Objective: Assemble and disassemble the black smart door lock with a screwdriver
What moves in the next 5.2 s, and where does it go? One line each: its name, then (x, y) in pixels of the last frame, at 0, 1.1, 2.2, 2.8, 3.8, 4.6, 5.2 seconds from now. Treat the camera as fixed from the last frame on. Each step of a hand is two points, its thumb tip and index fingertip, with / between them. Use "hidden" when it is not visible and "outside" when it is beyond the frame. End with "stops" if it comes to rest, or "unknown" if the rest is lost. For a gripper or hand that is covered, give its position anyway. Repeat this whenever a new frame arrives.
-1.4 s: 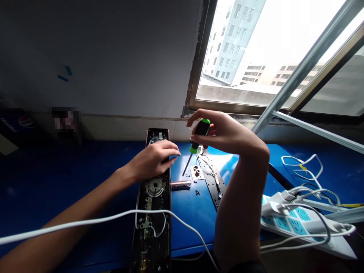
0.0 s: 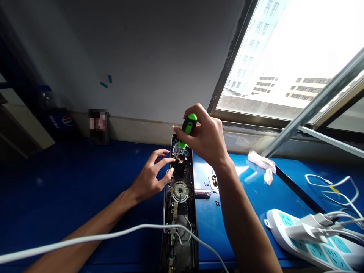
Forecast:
green and black screwdriver: (185, 133) (185, 138) (186, 136) (189, 138) (189, 136) (187, 137) (195, 130)
right hand: (176, 129)/(182, 121) (178, 135)/(176, 132) (184, 142)/(173, 125) (186, 141)/(174, 127) (185, 141)/(173, 124) (183, 142)/(172, 123) (191, 130)/(185, 117)

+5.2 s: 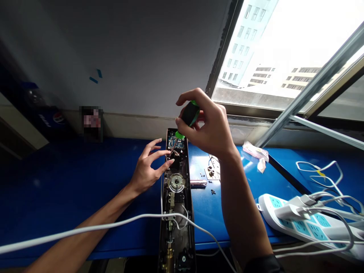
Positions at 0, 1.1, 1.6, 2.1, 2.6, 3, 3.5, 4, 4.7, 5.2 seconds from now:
green and black screwdriver: (185, 121) (232, 143) (232, 142) (229, 142) (205, 122) (194, 123) (195, 120) (194, 121) (192, 122) (198, 125)
left hand: (172, 160)/(171, 154) (200, 166)/(204, 172) (199, 169)/(205, 173) (205, 163)/(206, 167) (177, 155)/(181, 147) (177, 158)/(180, 146) (178, 160)/(180, 146) (178, 161)/(181, 146) (177, 165)/(181, 148) (176, 168)/(181, 150)
right hand: (182, 122)/(176, 109) (226, 141)/(222, 132) (227, 141)/(224, 132) (223, 141)/(218, 131) (202, 121)/(201, 103) (192, 125)/(186, 111) (193, 123)/(187, 108) (192, 123)/(187, 109) (186, 123)/(183, 110) (194, 127)/(184, 116)

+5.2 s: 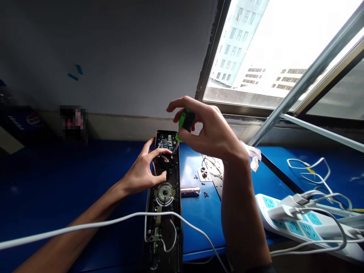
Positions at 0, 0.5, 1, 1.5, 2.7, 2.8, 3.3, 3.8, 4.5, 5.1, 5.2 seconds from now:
green and black screwdriver: (184, 126) (185, 127) (184, 124) (184, 124) (185, 123) (185, 122) (197, 116) (211, 121) (226, 147) (216, 127) (207, 118)
left hand: (165, 173)/(170, 153) (172, 167)/(171, 153) (171, 167)/(171, 153) (171, 167)/(171, 154) (171, 168)/(171, 154) (171, 168)/(171, 153) (172, 164)/(171, 154) (177, 159)/(182, 157) (193, 168)/(195, 175) (174, 149)/(182, 144) (159, 150)/(165, 143)
right hand: (180, 128)/(168, 115) (179, 126)/(170, 115) (180, 129)/(169, 112) (178, 126)/(169, 114) (178, 127)/(172, 111) (180, 128)/(170, 111) (192, 116)/(188, 100) (205, 120)/(201, 106) (221, 147)/(216, 138) (212, 128)/(209, 104) (201, 119)/(202, 90)

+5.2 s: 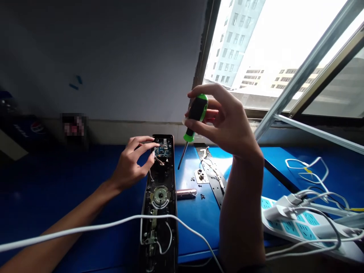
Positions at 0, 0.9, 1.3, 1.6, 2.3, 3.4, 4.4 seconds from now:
green and black screwdriver: (193, 123) (140, 130) (148, 134) (148, 137) (150, 134) stops
left hand: (154, 153)/(160, 147) (148, 166)/(152, 157) (153, 168)/(154, 157) stops
right hand: (187, 124)/(187, 98) (138, 132)/(127, 114) (132, 137)/(139, 129) (147, 140)/(130, 126) (147, 136)/(134, 125) (151, 137)/(134, 123) (149, 138)/(136, 127)

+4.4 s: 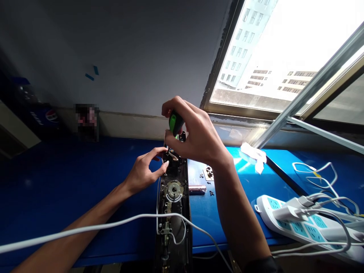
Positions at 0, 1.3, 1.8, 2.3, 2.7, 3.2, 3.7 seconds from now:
green and black screwdriver: (175, 127) (185, 119) (213, 123) (233, 146) (238, 147) (239, 147) (230, 144)
left hand: (168, 163)/(168, 152) (167, 160)/(167, 151) (175, 163)/(178, 161) (202, 166)/(205, 171) (200, 168)/(203, 172) (201, 166)/(203, 171) (195, 182)/(193, 171)
right hand: (173, 131)/(163, 119) (185, 125)/(173, 109) (208, 125)/(202, 109) (226, 148)/(219, 137) (228, 149)/(222, 138) (229, 149)/(224, 138) (221, 147)/(217, 135)

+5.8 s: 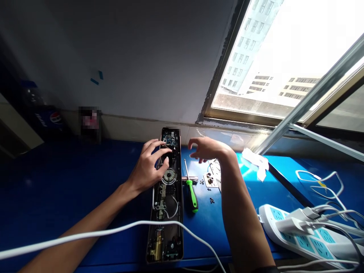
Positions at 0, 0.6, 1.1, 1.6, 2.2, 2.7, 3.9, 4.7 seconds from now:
small black lock motor module: (171, 159) (169, 158) (170, 159) (169, 158) (190, 159) (221, 197) (220, 209) hidden
left hand: (168, 158)/(173, 152) (162, 157)/(166, 150) (163, 158)/(167, 152) (164, 159)/(168, 152) (173, 161)/(180, 154) (206, 190)/(207, 193) (183, 173)/(180, 176) (163, 157)/(170, 144)
right hand: (190, 158)/(187, 152) (176, 154)/(174, 153) (176, 154)/(171, 151) (175, 155)/(171, 151) (194, 158)/(188, 151) (227, 194)/(216, 190) (190, 159)/(187, 154) (175, 153)/(169, 152)

